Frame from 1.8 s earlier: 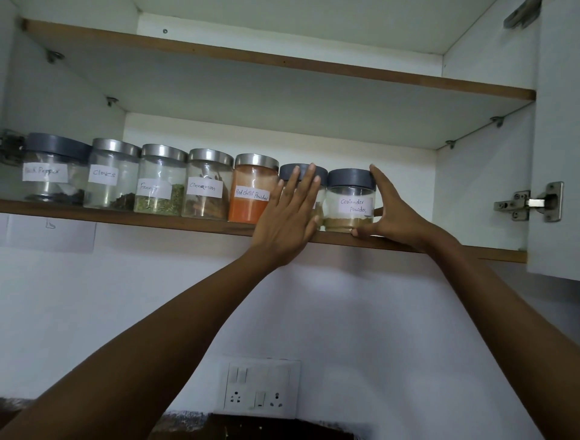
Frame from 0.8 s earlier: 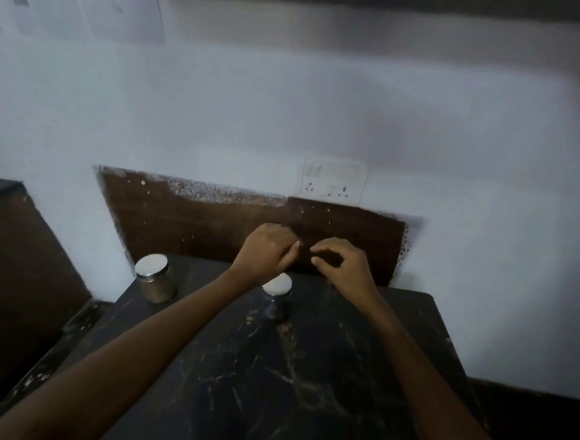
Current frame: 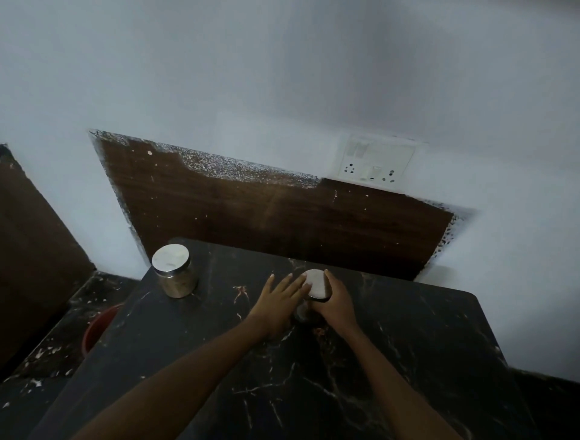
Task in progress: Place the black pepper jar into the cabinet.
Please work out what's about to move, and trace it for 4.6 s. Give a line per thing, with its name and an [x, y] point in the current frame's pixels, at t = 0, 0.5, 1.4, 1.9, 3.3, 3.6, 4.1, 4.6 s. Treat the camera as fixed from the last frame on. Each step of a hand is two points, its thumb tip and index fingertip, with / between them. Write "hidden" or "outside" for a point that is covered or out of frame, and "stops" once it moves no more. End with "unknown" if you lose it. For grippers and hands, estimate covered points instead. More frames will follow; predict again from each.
black pepper jar with steel lid: [312, 295] [348, 295] [419, 372] [437, 399] [500, 390] outside hidden hidden
left hand: [291, 318]/[310, 278] [325, 336]/[334, 232] outside/[424, 256] outside/[446, 271] outside/[484, 254] outside unknown
right hand: [304, 300]/[326, 270] [358, 276]/[358, 243] outside/[456, 261] outside/[527, 285] outside/[573, 269] outside unknown

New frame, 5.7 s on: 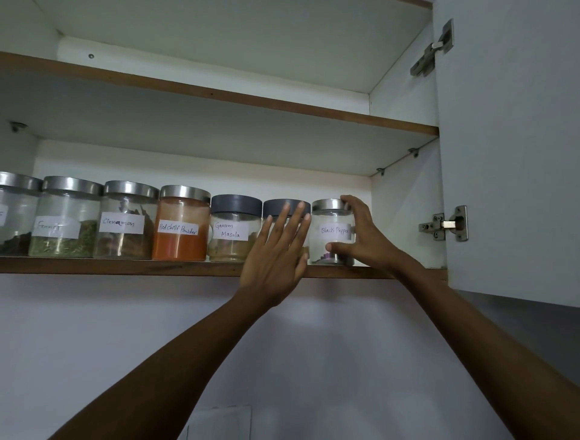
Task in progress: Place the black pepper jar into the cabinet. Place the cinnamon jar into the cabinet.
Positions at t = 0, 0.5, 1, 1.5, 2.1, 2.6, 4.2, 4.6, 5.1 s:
left hand: [305, 250]/[303, 212] [306, 276]/[305, 239] [94, 420]/[117, 406] outside outside outside unknown
right hand: [325, 246]/[339, 198] [344, 260]/[347, 255] [152, 429]/[142, 438] outside outside outside unknown

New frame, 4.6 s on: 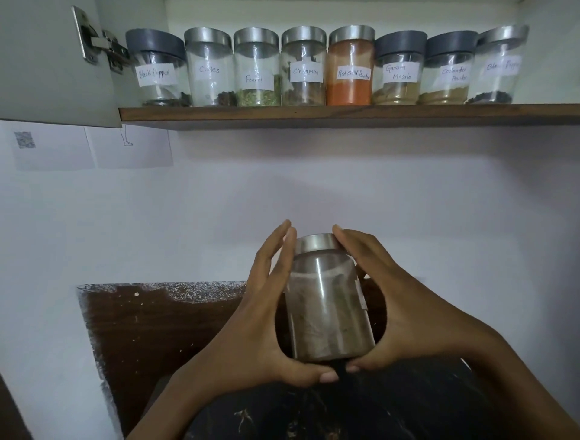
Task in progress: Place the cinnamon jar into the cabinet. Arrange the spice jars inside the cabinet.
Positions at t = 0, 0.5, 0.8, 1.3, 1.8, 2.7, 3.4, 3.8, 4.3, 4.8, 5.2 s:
cinnamon jar with steel lid: [327, 299] [325, 303] [334, 301] [348, 305] [465, 235] outside [538, 69] stops
left hand: [336, 373]/[295, 226] [358, 358]/[304, 238] [337, 369]/[311, 235] [344, 378]/[319, 236] [458, 301]/[446, 163] [566, 92]/outside [516, 87]/[524, 35] [518, 91]/[523, 47] [409, 86]/[410, 62] [195, 72]/[193, 36] [157, 98]/[149, 16]
right hand: [336, 353]/[318, 248] [338, 376]/[315, 255] unknown

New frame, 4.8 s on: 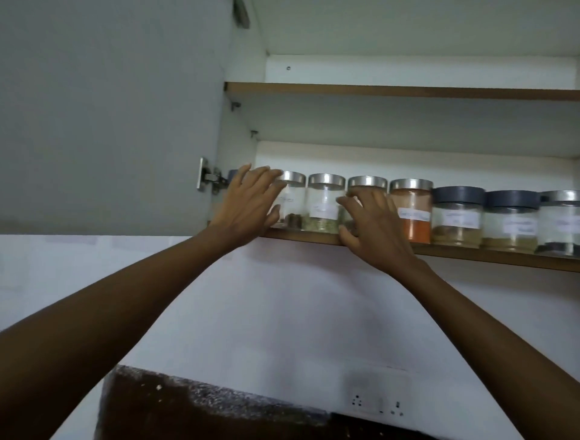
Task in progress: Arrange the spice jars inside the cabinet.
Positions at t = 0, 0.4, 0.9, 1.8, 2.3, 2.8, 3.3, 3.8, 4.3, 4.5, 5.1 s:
black pepper jar with grey lid: [232, 180] [232, 180] [245, 199] [261, 210] [268, 214] [267, 214] [262, 208] [256, 202] stops
cloves jar with steel lid: [289, 201] [289, 201] [281, 201] [285, 212] [284, 212] [284, 213] [289, 211] stops
cinnamon jar with steel lid: [365, 198] [365, 198] [365, 198] [365, 198] [365, 198] [365, 198] [365, 198] [365, 198] [365, 198] [365, 207] [359, 209]
left hand: [277, 205]/[280, 180] [239, 216]/[250, 162] [243, 207]/[247, 169] [261, 198]/[262, 181] [262, 198]/[265, 183] [271, 201]/[263, 169] [258, 184]/[261, 183] [286, 223]/[288, 205] [320, 223]/[320, 165] [317, 227]/[322, 168] [318, 228]/[327, 177]
right hand: [346, 227]/[342, 203] [280, 219]/[289, 165] [283, 222]/[285, 170] [285, 207]/[281, 185] [284, 206]/[280, 186] [281, 208]/[278, 174] [271, 179]/[273, 187] [310, 223]/[311, 224] [393, 220]/[387, 195] [375, 225]/[379, 165] [360, 230]/[359, 185]

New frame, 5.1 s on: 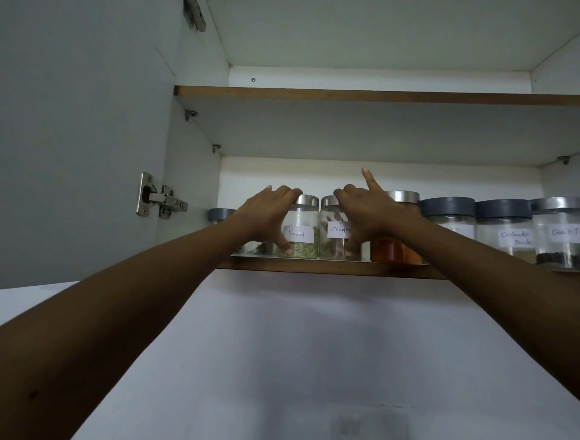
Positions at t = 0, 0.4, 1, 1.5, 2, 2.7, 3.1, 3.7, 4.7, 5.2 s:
cinnamon jar with steel lid: [339, 228] [329, 232] [322, 235] [322, 235] [328, 232] stops
red chilli powder jar: [399, 229] [399, 229] [399, 229] [399, 229] [399, 229] [398, 228] [397, 229] [379, 232] [358, 236] [357, 236]
garam masala jar with grey lid: [449, 223] [449, 223] [449, 223] [449, 223] [449, 223] [444, 232] [442, 232] [415, 235] [390, 239] [389, 238]
left hand: [293, 253]/[300, 192] [288, 253]/[294, 202] [287, 247]/[290, 210] [296, 244]/[290, 202] [297, 217]/[291, 212] [403, 247]/[399, 181] [391, 249]/[397, 192] [374, 252]/[378, 203] [352, 245]/[356, 208] [355, 245]/[353, 208]
right hand: [342, 251]/[337, 200] [330, 248]/[326, 204] [324, 250]/[317, 208] [320, 238]/[319, 205] [328, 210]/[323, 211] [442, 219]/[447, 194] [460, 252]/[448, 206] [427, 250]/[417, 212] [395, 243]/[386, 217] [398, 244]/[387, 217]

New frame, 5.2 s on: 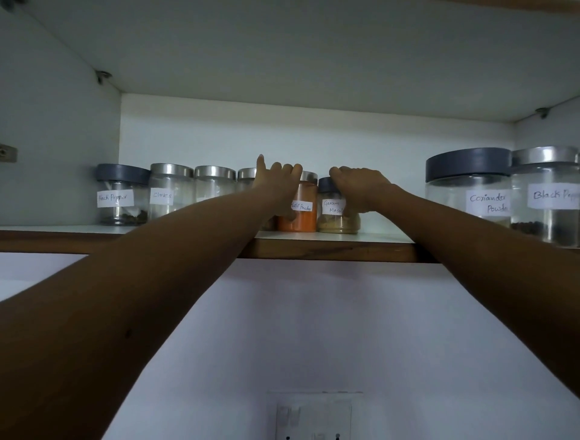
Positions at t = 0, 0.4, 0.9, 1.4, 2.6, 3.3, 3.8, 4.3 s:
black pepper jar with steel lid: [548, 197] [548, 197] [548, 197] [544, 197] [492, 201] [433, 206] [423, 208] [420, 209]
coriander powder jar with grey lid: [469, 191] [469, 191] [469, 191] [478, 198] [428, 202] [389, 207] stops
left hand: [296, 214]/[295, 167] [299, 181]/[295, 152] [373, 168]/[373, 144] [499, 221]/[488, 131] [429, 230]/[430, 167] [389, 226]/[392, 179] [384, 223]/[390, 180] [386, 226]/[392, 168]
right hand: [347, 212]/[336, 180] [366, 175]/[361, 168] [474, 150]/[475, 124] [541, 212]/[539, 140] [500, 229]/[508, 165] [438, 223]/[434, 171] [431, 227]/[423, 177] [428, 231]/[421, 171]

